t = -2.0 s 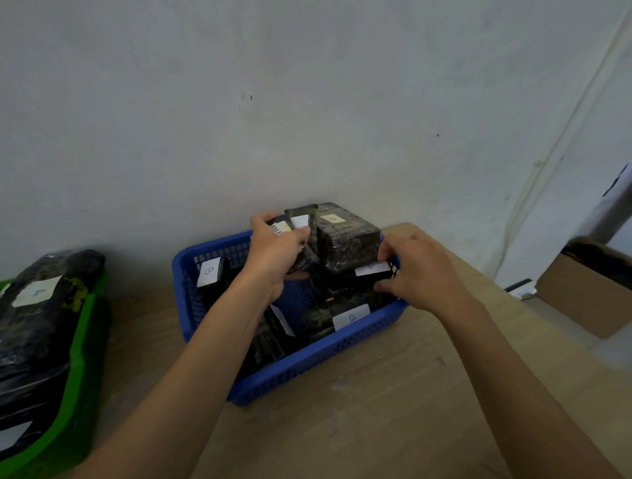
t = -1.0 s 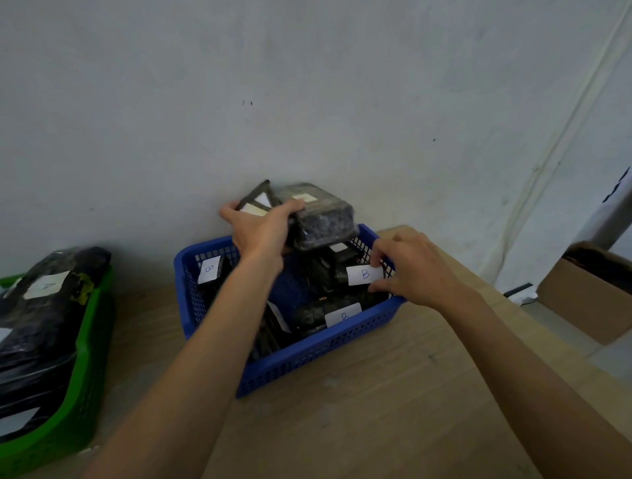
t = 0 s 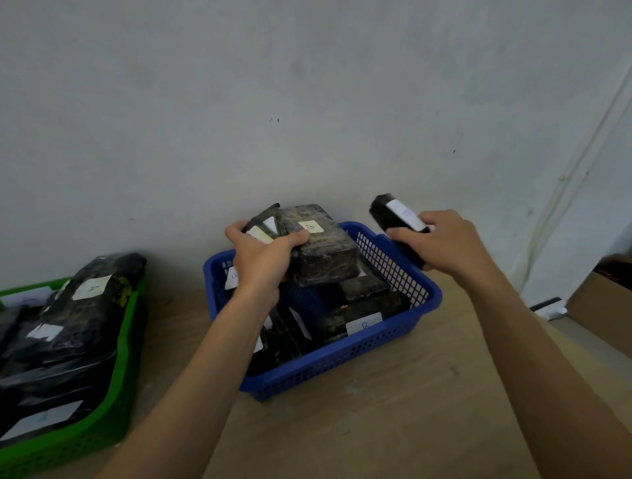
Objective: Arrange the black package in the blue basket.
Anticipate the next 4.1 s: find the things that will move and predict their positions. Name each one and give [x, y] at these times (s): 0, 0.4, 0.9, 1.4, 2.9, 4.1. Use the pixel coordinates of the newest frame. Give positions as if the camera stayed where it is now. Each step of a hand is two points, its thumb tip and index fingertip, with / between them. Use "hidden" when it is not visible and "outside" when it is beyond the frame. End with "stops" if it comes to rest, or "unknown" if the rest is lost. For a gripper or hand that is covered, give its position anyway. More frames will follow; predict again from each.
large plastic-wrapped black package: [318, 243] [378, 258] [363, 254] [349, 251] stops
flat black package with printed sticker: [265, 227] [327, 237] [194, 208] [208, 249] [312, 283] hidden
slim black package with white label: [399, 222] [414, 225] [300, 248] [295, 252] hidden [293, 275]
long taped black package labeled B: [360, 311] [360, 311] [360, 311] [360, 311] [354, 323] [370, 311]
left hand: [307, 229]/[254, 222] [359, 237]/[313, 234] [225, 205]/[171, 188] [234, 248]/[190, 224] [308, 273]/[314, 255] [361, 299]/[363, 305]
right hand: [389, 230]/[403, 232] [403, 235]/[415, 241] [295, 267]/[316, 263] [291, 268]/[318, 259] [357, 301]/[341, 297] [398, 287]/[397, 284]

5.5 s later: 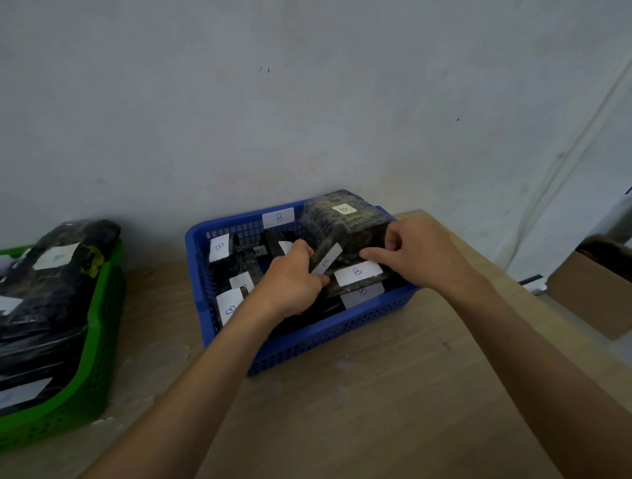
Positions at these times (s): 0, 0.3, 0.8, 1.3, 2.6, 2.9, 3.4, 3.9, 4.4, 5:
flat black package with printed sticker: [325, 259] [339, 265] [323, 270] [304, 275] stops
long taped black package labeled B: [355, 276] [355, 287] [355, 261] [367, 286] [379, 283] stops
small black box labeled B: [231, 307] [231, 307] [231, 307] [231, 307] [236, 240] [227, 223] [219, 215] [236, 223] [219, 213] [234, 222]
thin black package with narrow label: [293, 306] [293, 306] [293, 306] [293, 306] [293, 306] [293, 306] [293, 306] [290, 310] [272, 229] [245, 289]
left hand: [328, 272]/[315, 259] [327, 283]/[323, 266] [373, 288]/[355, 251] [292, 228]/[298, 220] [252, 271]/[251, 220] [242, 249]/[234, 198] [238, 239]/[221, 189] [252, 245]/[240, 200] [238, 236]/[223, 190] [251, 249]/[243, 197]
right hand: [360, 249]/[393, 256] [357, 263]/[390, 274] [382, 249]/[381, 233] [396, 260]/[392, 253] [286, 266]/[301, 239] [260, 260]/[287, 246] [273, 264]/[276, 258] [286, 316]/[271, 281] [267, 239]/[274, 217] [258, 223]/[265, 216]

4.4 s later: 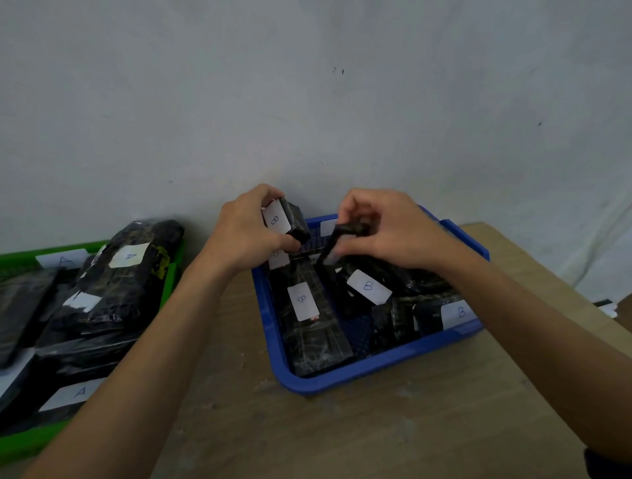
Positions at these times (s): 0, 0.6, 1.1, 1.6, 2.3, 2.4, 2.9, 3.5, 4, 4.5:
slim black package with white label: hidden hidden hidden hidden hidden hidden hidden [314, 265] [299, 273] [302, 278]
small black box labeled B: [283, 220] [301, 232] [326, 282] [341, 315] [317, 346] [321, 349] stops
thin black package with narrow label: [338, 240] [307, 302] stops
left hand: [299, 244]/[285, 195] [315, 260]/[307, 204] [286, 276]/[290, 228] [302, 321]/[299, 246] [293, 281]/[295, 241] [292, 277]/[295, 241] [304, 283]/[292, 245] [289, 266]/[286, 236] [296, 257]/[295, 237] [273, 248]/[278, 226]
right hand: [333, 251]/[342, 228] [326, 234]/[331, 226] [320, 267]/[328, 258] [333, 295]/[324, 289] [303, 326]/[314, 326] [310, 324]/[319, 327] [324, 247]/[319, 243] [326, 277]/[333, 260] [318, 296]/[314, 288] [313, 287]/[325, 266]

